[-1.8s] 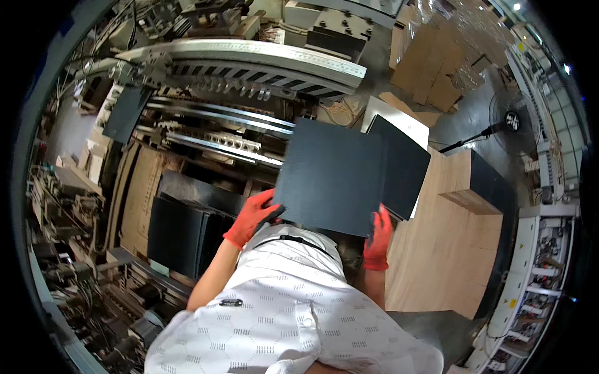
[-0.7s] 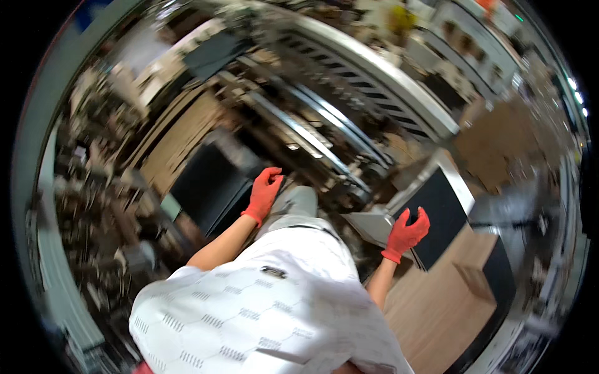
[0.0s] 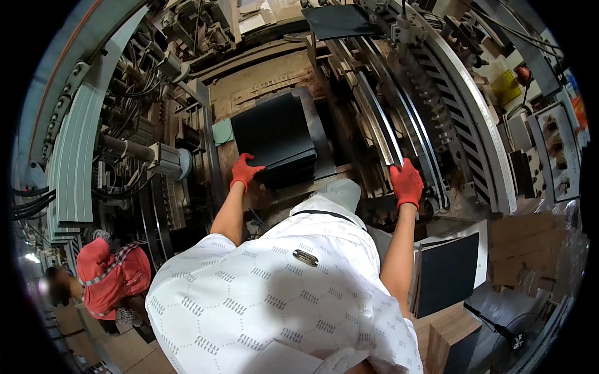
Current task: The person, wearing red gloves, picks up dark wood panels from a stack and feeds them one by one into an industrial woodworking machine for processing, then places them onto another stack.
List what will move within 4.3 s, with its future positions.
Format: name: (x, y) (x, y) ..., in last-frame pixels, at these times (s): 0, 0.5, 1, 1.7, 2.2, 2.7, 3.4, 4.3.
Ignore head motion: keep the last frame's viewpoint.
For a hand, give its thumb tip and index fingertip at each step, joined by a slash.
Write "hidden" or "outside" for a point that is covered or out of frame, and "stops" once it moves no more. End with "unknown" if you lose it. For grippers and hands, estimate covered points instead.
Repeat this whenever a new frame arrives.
dark square wood panel: (271, 129) (261, 132) (257, 164) (387, 113) (390, 99) (398, 103) (388, 101) (390, 102)
left hand: (262, 168)/(249, 156) (239, 160)/(234, 159) (239, 188)/(238, 184) (356, 118)/(355, 118) (368, 108)/(362, 110) (374, 108)/(369, 108) (363, 103)/(360, 103) (368, 110)/(363, 111)

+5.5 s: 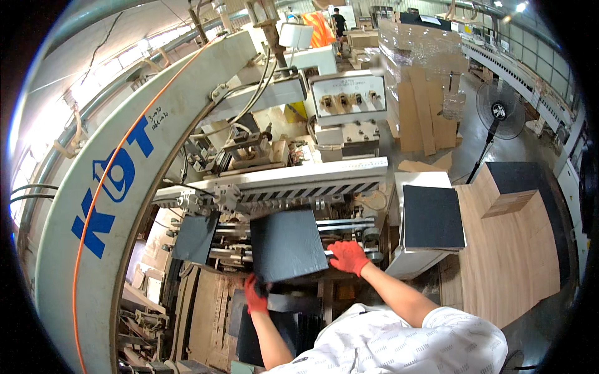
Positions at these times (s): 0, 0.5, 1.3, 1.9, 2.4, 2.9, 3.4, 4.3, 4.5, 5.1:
dark square wood panel: (287, 245) (328, 264) (429, 241) (428, 230) (426, 223) (430, 220) (425, 219) stops
left hand: (257, 278)/(257, 272) (315, 311)/(318, 302) (363, 258)/(358, 249) (359, 260)/(356, 250) (359, 260)/(356, 250) (360, 257)/(357, 244) (396, 202)/(395, 203) (399, 235)/(396, 232) (403, 238)/(401, 232) (404, 258)/(394, 247)
right hand: (331, 260)/(334, 251) (375, 274)/(375, 250) (432, 280)/(432, 272) (444, 251)/(446, 260) (444, 246)/(445, 261) (465, 241)/(476, 253) (442, 206)/(450, 209) (448, 243)/(451, 240) (447, 248)/(452, 244) (446, 262)/(452, 252)

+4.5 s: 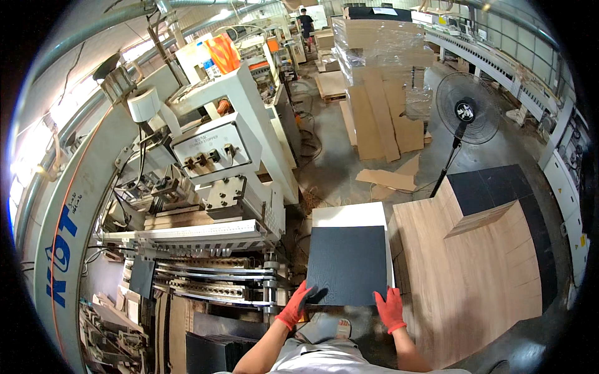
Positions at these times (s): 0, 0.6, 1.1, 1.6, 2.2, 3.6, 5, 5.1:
dark square wood panel: (347, 265) (347, 265) (349, 265) (335, 271) stops
dark square wood panel: (206, 355) (206, 355) (206, 355) (206, 355) (214, 358) (237, 373) (202, 282) (199, 280)
left hand: (314, 288)/(316, 277) (318, 305)/(308, 294) (317, 305)/(308, 293) (277, 330)/(275, 311) outside outside (199, 302)/(205, 308) (197, 299)/(202, 303)
right hand: (375, 296)/(385, 289) (377, 307)/(387, 296) (388, 307)/(395, 298) (306, 294)/(304, 285) (247, 295)/(245, 283) (250, 298)/(251, 284) (242, 309)/(244, 294) (241, 311)/(243, 296)

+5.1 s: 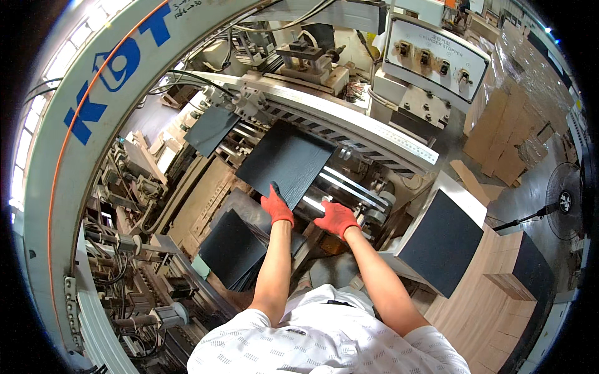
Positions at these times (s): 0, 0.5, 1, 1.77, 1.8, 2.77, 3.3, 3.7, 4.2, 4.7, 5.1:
dark square wood panel: (285, 164) (286, 162) (287, 163) (281, 167) (281, 167) (276, 168) (276, 168) (280, 166) (300, 201) (396, 242) (439, 249)
dark square wood panel: (230, 248) (230, 248) (230, 248) (230, 248) (230, 248) (234, 245) (243, 262) (243, 260) (238, 252) (254, 241) (285, 211)
left hand: (270, 182)/(271, 189) (267, 182)/(265, 187) (269, 180)/(269, 186) (282, 190)/(282, 195) (284, 193)/(284, 198) (247, 275)/(248, 280) (252, 294)/(260, 290) (259, 293)/(255, 286) (243, 278)/(246, 275) (248, 270)/(248, 263) (263, 242)/(265, 234)
right hand: (317, 221)/(324, 205) (316, 217)/(323, 209) (317, 219)/(324, 207) (325, 212)/(332, 204) (326, 211)/(333, 203) (334, 205)/(341, 199) (320, 208)/(325, 201) (296, 193)/(297, 196) (327, 219)/(327, 217) (412, 285)/(421, 273) (462, 279)/(467, 270)

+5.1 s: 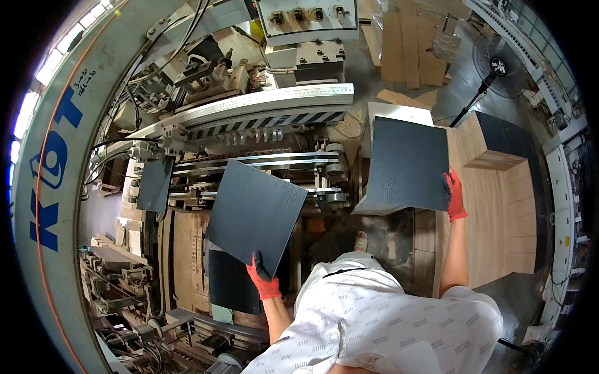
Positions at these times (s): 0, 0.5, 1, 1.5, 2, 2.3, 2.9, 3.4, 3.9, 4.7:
dark square wood panel: (256, 215) (255, 202) (235, 178) (234, 174) (230, 176) (231, 171) (233, 175) (233, 178) (231, 182) (228, 184)
left hand: (255, 253)/(252, 246) (261, 236)/(256, 232) (245, 197)/(240, 200) (241, 195)/(237, 198) (234, 197)/(235, 193) (231, 196)/(234, 192) (234, 198)/(235, 194) (237, 197)/(238, 192) (246, 195)/(225, 207) (254, 193)/(232, 207)
right hand: (446, 175)/(444, 166) (435, 165)/(443, 161) (328, 188)/(327, 176) (313, 196)/(313, 187) (309, 196)/(309, 190) (309, 196)/(308, 189) (310, 195)/(309, 188) (311, 196)/(309, 189) (318, 191)/(319, 183) (324, 189)/(324, 179)

